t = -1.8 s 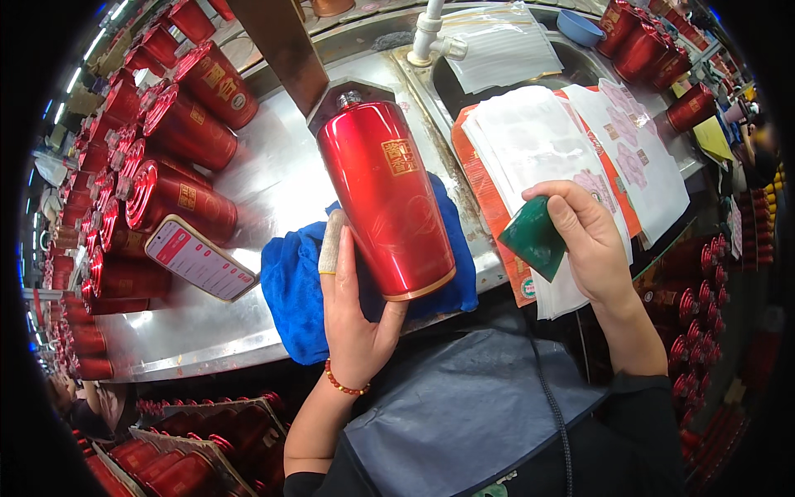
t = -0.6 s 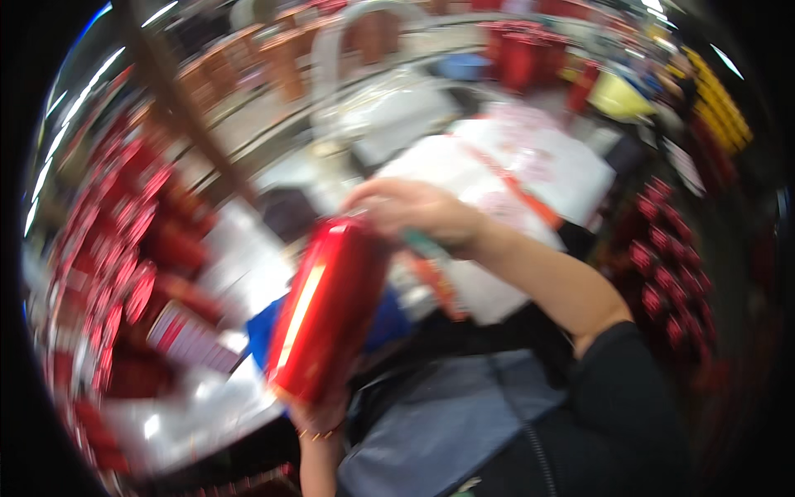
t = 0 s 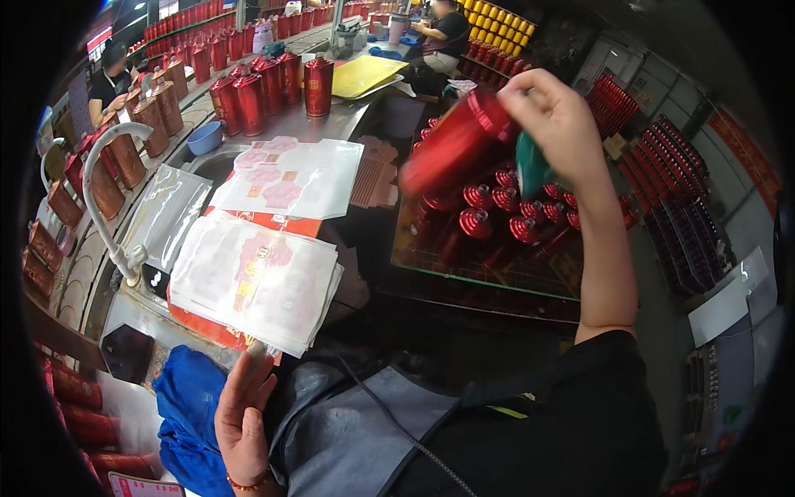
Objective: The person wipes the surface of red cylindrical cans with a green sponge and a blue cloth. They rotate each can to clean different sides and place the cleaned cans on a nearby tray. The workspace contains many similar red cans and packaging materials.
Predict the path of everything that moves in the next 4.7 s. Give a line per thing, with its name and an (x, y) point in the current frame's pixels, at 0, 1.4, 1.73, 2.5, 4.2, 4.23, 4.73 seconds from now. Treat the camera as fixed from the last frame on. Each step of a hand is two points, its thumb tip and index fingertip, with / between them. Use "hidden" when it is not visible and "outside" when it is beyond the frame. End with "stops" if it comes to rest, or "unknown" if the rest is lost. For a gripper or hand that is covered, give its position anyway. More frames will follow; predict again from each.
red bottle with gold emblem: (457, 143) (467, 141) (461, 123) hidden hidden hidden hidden
green scraper sponge: (530, 165) (471, 138) (446, 51) (88, 236) (214, 341) (215, 340) (207, 341)
left hand: (252, 408)/(240, 354) (217, 472)/(236, 456) outside/(274, 492) (256, 466)/(241, 463) (147, 376)/(157, 371) (148, 376)/(156, 372) (158, 381)/(141, 387)
right hand: (500, 97)/(504, 94) (463, 126)/(473, 130) (441, 24)/(444, 30) (58, 238)/(55, 221) (174, 372)/(159, 345) (175, 372)/(161, 345) (166, 363)/(158, 351)

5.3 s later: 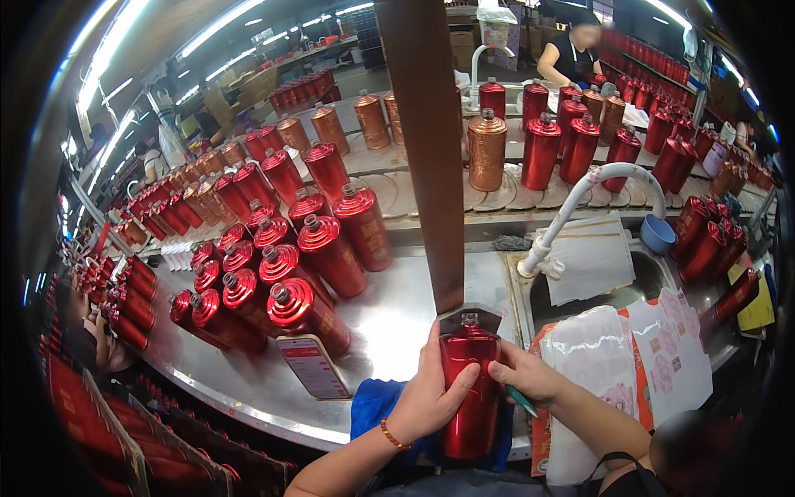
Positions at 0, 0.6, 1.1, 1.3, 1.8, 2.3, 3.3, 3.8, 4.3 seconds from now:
red metallic bottle: (470, 390) (469, 390) (465, 392) (457, 388) (448, 384) (427, 372) (457, 384) (476, 386) (477, 387)
green scraper sponge: (520, 400) (526, 399) (508, 416) (557, 397) (597, 424) (580, 356) (592, 383) (560, 493) (516, 398)
gold-lettered decal: (600, 410) (600, 410) (600, 410) (600, 410) (589, 398) (571, 358) (591, 355) (503, 469) (471, 390)
left hand: (475, 370)/(433, 323) (467, 379)/(430, 330) (452, 363)/(454, 336) (436, 362)/(444, 337) (413, 357)/(436, 346) (398, 345)/(412, 328) (441, 389)/(440, 350) (479, 389)/(456, 344) (481, 421)/(443, 358)
right hand: (482, 364)/(475, 341) (487, 360)/(474, 348) (482, 360)/(479, 336) (529, 354)/(526, 332) (573, 406)/(586, 379) (560, 355)/(561, 302) (574, 334)/(578, 332) (546, 462)/(555, 454) (485, 356)/(486, 350)

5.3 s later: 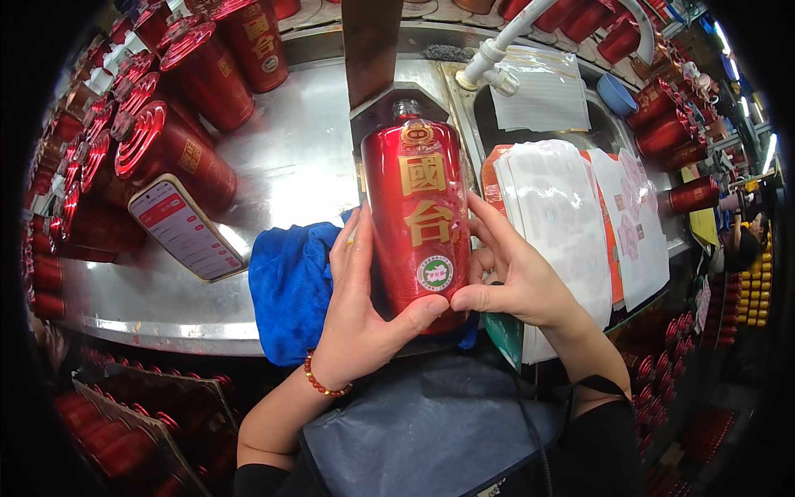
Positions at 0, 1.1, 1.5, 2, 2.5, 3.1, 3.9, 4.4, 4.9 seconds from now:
green scraper sponge: (504, 337) (502, 318) (501, 330) (503, 326) (504, 326) (502, 307) (499, 307) (502, 308) (497, 336)
left hand: (434, 302)/(369, 208) (402, 283)/(364, 215) (394, 274)/(368, 212) unknown
right hand: (449, 308)/(460, 194) (460, 261)/(449, 199) (453, 279)/(452, 204) (457, 272)/(452, 203) (460, 271)/(452, 201) (459, 240)/(447, 196) (459, 243)/(446, 195) (460, 248)/(447, 193) (448, 286)/(452, 203)

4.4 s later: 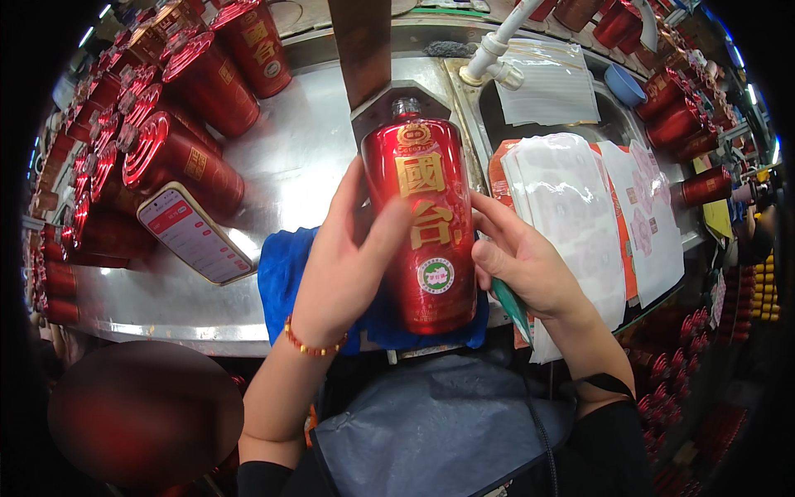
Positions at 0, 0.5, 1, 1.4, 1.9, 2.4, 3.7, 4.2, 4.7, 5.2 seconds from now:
red metallic bottle: (421, 221) (423, 223) (420, 224) (423, 223) (418, 223) (422, 225) (418, 219) (428, 221) (446, 216) (444, 213)
green scraper sponge: (512, 307) (507, 335) (506, 334) (504, 332) (501, 333) (503, 328) (492, 285) (517, 293) (493, 302) (457, 303)
gold-lettered decal: (427, 209) (429, 212) (424, 213) (423, 213) (419, 213) (425, 214) (420, 204) (454, 198) (479, 198) (480, 198)
right hand: (467, 245)/(455, 190) (456, 285)/(460, 200) (456, 281)/(457, 198) (451, 282)/(454, 199) (447, 286)/(452, 199) (451, 277)/(455, 200) (501, 277)/(504, 245) (510, 310)/(514, 285) (509, 330)/(468, 312) (481, 332)/(443, 314)

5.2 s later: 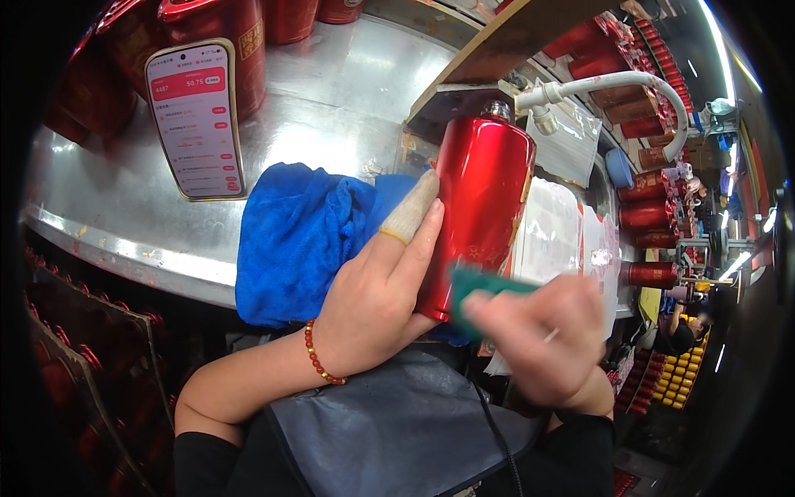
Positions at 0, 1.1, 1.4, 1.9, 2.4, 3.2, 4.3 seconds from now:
green scraper sponge: (484, 298) (567, 155) (544, 148) (541, 141) (560, 131) (558, 139) (495, 261)
gold-lettered decal: (518, 214) (519, 202) (520, 201) (522, 201) (525, 200) (528, 199) (500, 206)
left hand: (438, 300)/(444, 200) (444, 335)/(430, 170) (445, 336)/(434, 176) unknown
right hand: (491, 330)/(479, 305) (557, 165)/(562, 142) (537, 168)/(539, 141) (539, 150)/(541, 127) (550, 141)/(555, 116) (551, 150)/(557, 125) (506, 285)/(505, 269)

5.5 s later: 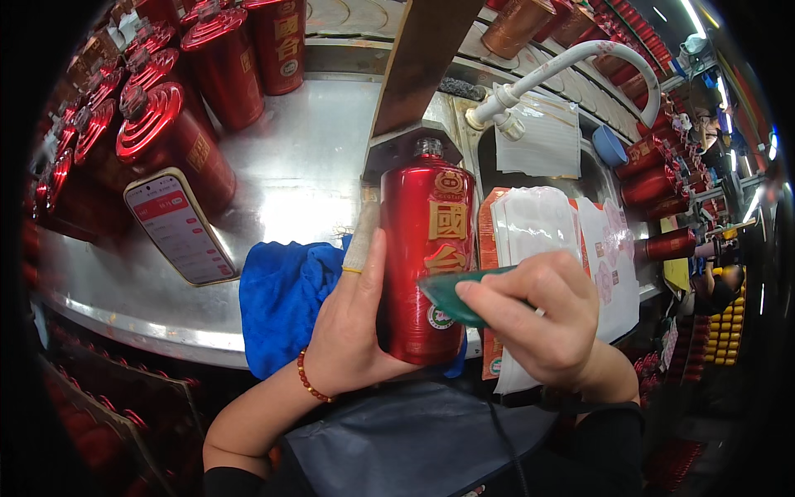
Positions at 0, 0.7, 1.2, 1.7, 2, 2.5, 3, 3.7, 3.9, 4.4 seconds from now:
green scraper sponge: (462, 296) (489, 238) (453, 268) (419, 363) (452, 279) (563, 313) (576, 292) (547, 284) (518, 267) (452, 247)
blue cloth: (283, 302) (283, 302) (283, 302) (310, 301) (304, 294) (434, 229) (431, 214) (424, 315) (315, 296) (283, 287)
left hand: (437, 343)/(381, 218) (434, 346)/(381, 222) (436, 352)/(384, 225) (344, 353)/(315, 272) (307, 325)/(308, 275) (451, 289)/(481, 227) (456, 286)/(486, 218) (409, 343)/(410, 300) (328, 335)/(293, 277) (456, 363)/(393, 236)
right hand: (504, 302)/(484, 270) (497, 250)/(488, 224) (478, 286)/(451, 267) (453, 361)/(434, 357) (481, 290)/(465, 284) (545, 326)/(562, 304) (557, 301)/(572, 284) (527, 295)/(542, 275) (511, 279)/(517, 250) (488, 275)/(463, 238)

